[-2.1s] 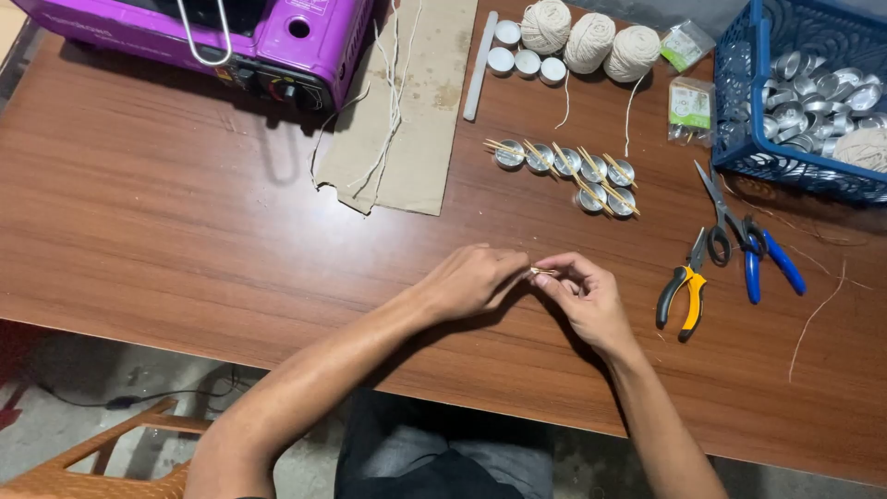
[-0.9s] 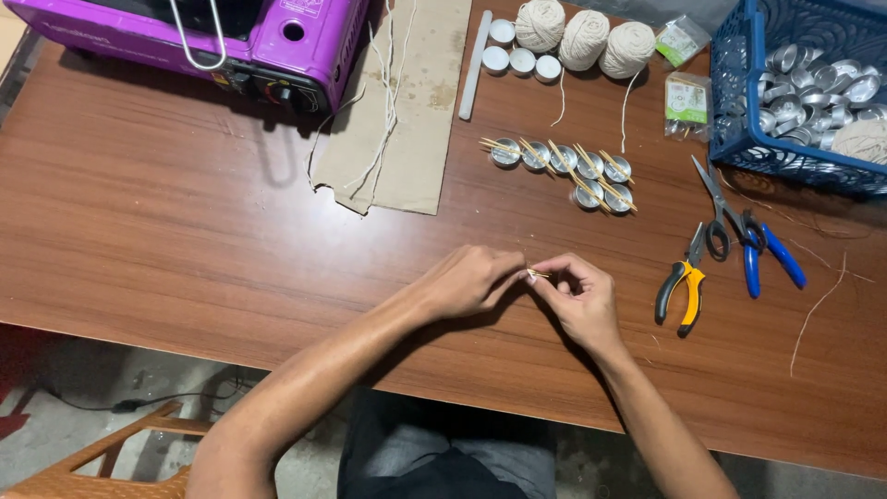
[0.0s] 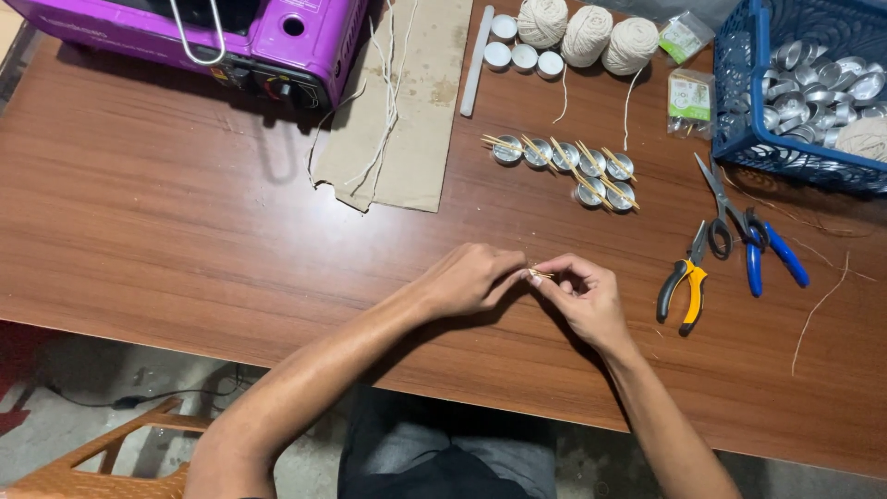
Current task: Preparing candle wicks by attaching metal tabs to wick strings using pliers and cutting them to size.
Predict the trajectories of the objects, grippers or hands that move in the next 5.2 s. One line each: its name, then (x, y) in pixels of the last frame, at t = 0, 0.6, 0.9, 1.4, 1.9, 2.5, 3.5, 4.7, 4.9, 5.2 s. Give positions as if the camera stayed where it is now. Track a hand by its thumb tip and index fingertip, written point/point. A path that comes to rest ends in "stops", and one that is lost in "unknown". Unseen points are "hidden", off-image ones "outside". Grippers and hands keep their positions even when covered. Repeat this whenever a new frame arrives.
pair of wooden sticks with wick: (534, 270) (535, 271) (534, 269) (542, 275) (543, 282) (546, 287) (540, 273) stops
left hand: (518, 275)/(533, 266) (521, 277)/(532, 271) (525, 276)/(526, 275) (529, 283)/(528, 282) (533, 283)/(525, 282) (539, 289)/(528, 290) (527, 273)/(524, 271) (521, 276)/(523, 279) (529, 276)/(529, 277) (530, 273)/(526, 277)
right hand: (532, 283)/(536, 268) (535, 280)/(536, 267) (539, 272)/(535, 266) (546, 270)/(538, 271) (549, 278)/(536, 280) (551, 282)/(546, 291) (547, 282)/(548, 265) (546, 277)/(543, 270) (542, 276)/(542, 267) (550, 271)/(542, 265)

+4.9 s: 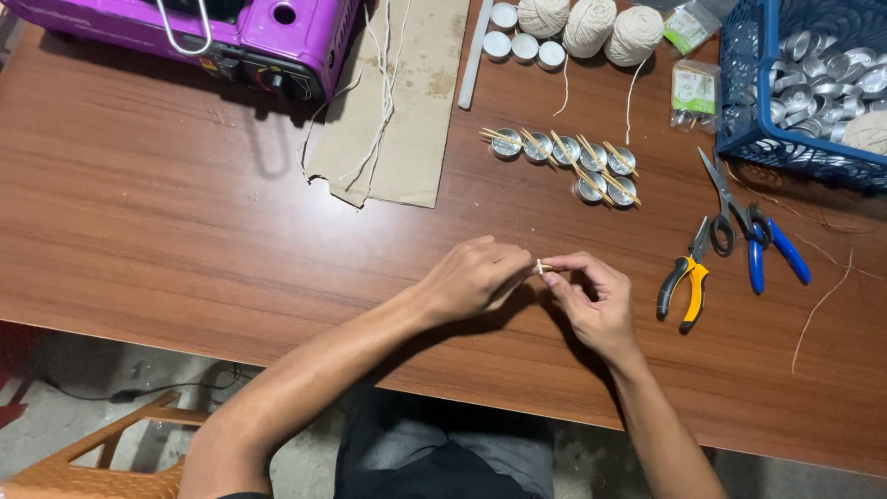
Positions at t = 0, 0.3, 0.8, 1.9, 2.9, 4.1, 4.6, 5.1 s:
pair of wooden sticks with wick: (539, 266) (540, 264) (541, 265) (535, 262) (535, 268) (532, 249) (530, 252) (533, 261)
left hand: (528, 274)/(528, 275) (529, 271)/(526, 275) (529, 273)/(535, 269) (529, 265)/(520, 275) (534, 265)/(521, 284) (527, 250)/(515, 265) (527, 248)/(529, 269) (527, 257)/(507, 278)
right hand: (542, 273)/(542, 265) (550, 269)/(543, 262) (551, 266)/(544, 265) (546, 264)/(539, 262) (541, 272)/(536, 268) (542, 265)/(541, 263) (536, 273)/(532, 271) (779, 318)/(770, 319)

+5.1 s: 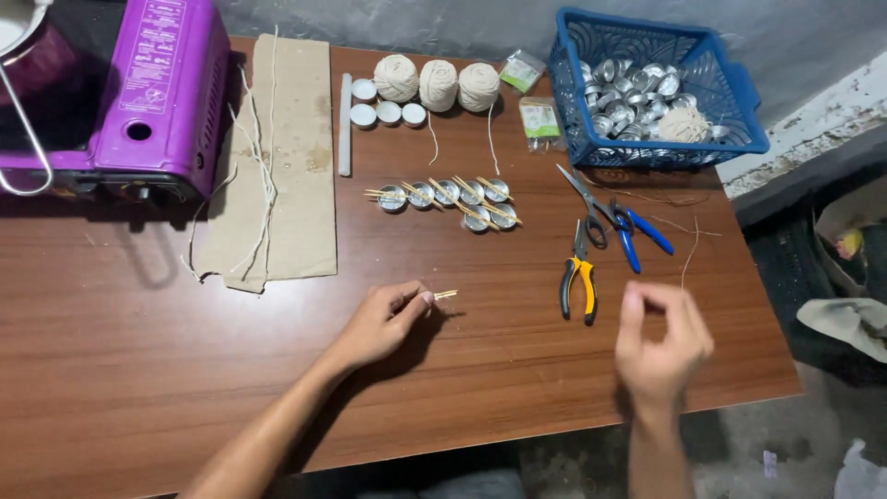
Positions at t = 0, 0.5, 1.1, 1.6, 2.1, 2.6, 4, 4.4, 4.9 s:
pair of wooden sticks with wick: (435, 297) (429, 285) (427, 289) (424, 289) (427, 293) (428, 293) (414, 278) stops
blue-handled wire cutters: (633, 231) (629, 225) (684, 253) (491, 288) (485, 287) (483, 289) (584, 249) (661, 207) (627, 213)
left hand: (429, 295)/(416, 318) (424, 284)/(419, 309) (422, 286)/(423, 309) (416, 290)/(414, 308) (422, 295)/(419, 313) (423, 295)/(421, 313) (409, 277)/(407, 301) stops
right hand: (634, 292)/(630, 294) (617, 244)/(636, 240) (690, 273)/(689, 256) (491, 310)/(526, 305) (483, 306)/(513, 304) (482, 305)/(512, 303) (576, 256)/(581, 259) (650, 205)/(669, 212) (620, 215)/(638, 219)

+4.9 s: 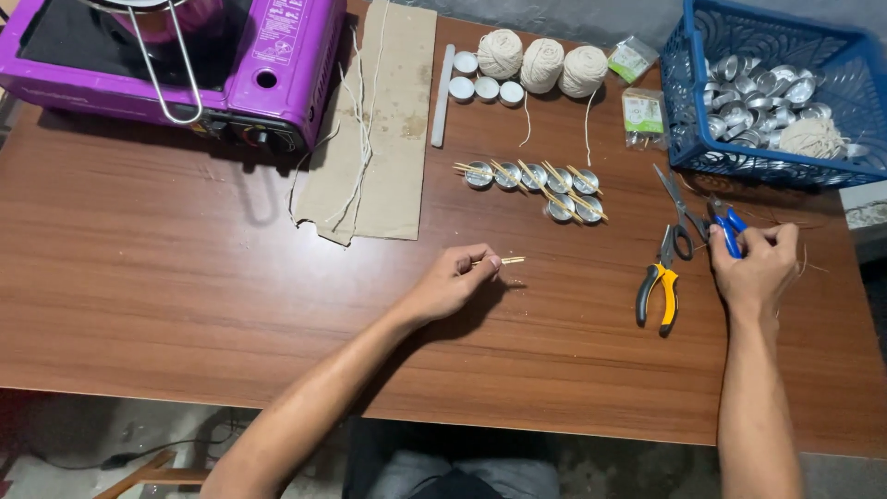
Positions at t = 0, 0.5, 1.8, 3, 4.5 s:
yellow and black needle-nose pliers: (661, 276) (661, 276) (661, 276) (661, 276) (559, 268)

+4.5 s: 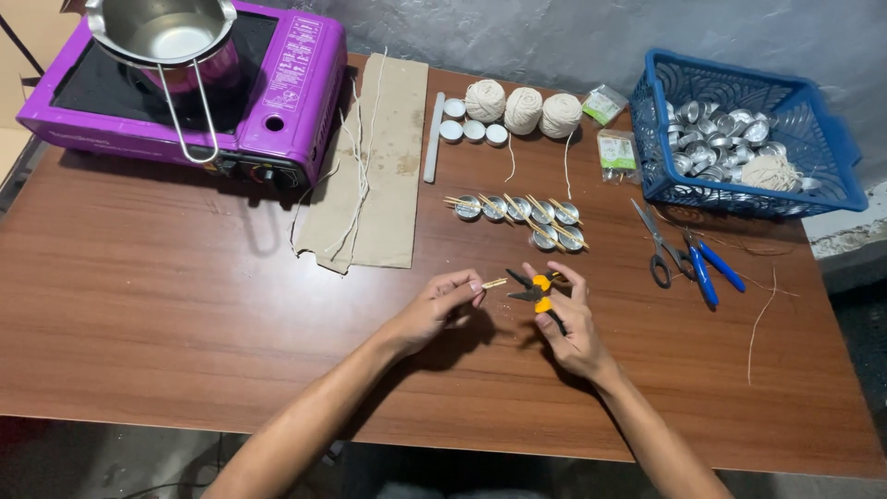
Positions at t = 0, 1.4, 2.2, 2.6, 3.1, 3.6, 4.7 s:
pair of wooden sticks with wick: (486, 286) (501, 301) (500, 299) (504, 303) (503, 304) (505, 305) (502, 295)
left hand: (483, 284)/(480, 304) (495, 298)/(492, 319) (495, 299)/(492, 319) (497, 302)/(494, 321) (497, 302)/(493, 323) (499, 303)/(495, 324) (498, 292)/(503, 307)
right hand: (538, 314)/(520, 291) (531, 331)/(515, 315) (529, 330)/(514, 312) stops

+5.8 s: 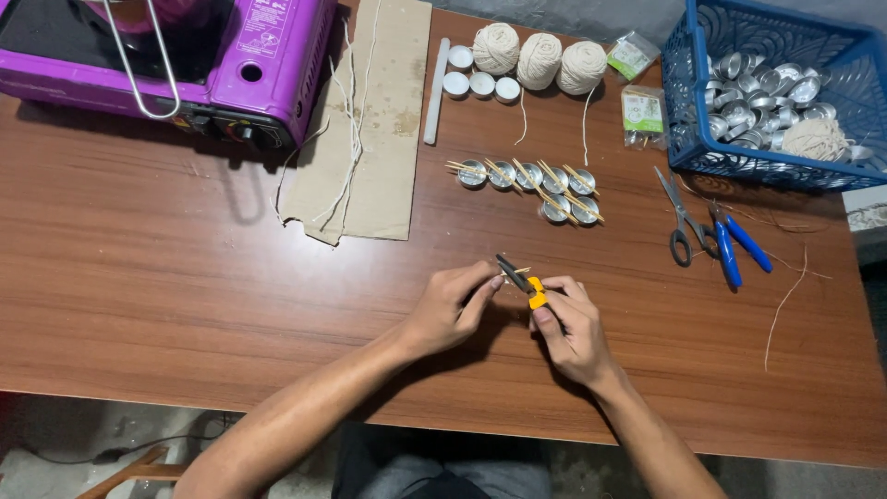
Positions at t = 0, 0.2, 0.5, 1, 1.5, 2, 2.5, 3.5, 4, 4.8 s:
pair of wooden sticks with wick: (506, 276) (508, 275) (501, 269) (513, 299) (510, 299) (510, 299) (507, 297) (502, 296) (504, 300) (497, 290)
yellow and black needle-nose pliers: (535, 292) (536, 294) (529, 296) (534, 340) (534, 340) (533, 342) (536, 347) (538, 351) (537, 349) (609, 307)
left hand: (501, 279)/(502, 291) (501, 278)/(502, 290) (495, 269)/(498, 288) (507, 298)/(501, 320) (506, 297)/(501, 322) (507, 296)/(499, 321) (505, 294)/(508, 316) (502, 291)/(496, 315) (506, 297)/(501, 314) (493, 290)/(486, 308)
right hand: (539, 307)/(534, 328) (531, 308)/(546, 315) (529, 334)/(527, 282) (519, 358)/(530, 367) (527, 371)/(536, 366) (527, 369)/(513, 362) (530, 380)/(516, 369) (538, 385)/(516, 371) (531, 384)/(522, 370) (601, 339)/(572, 304)

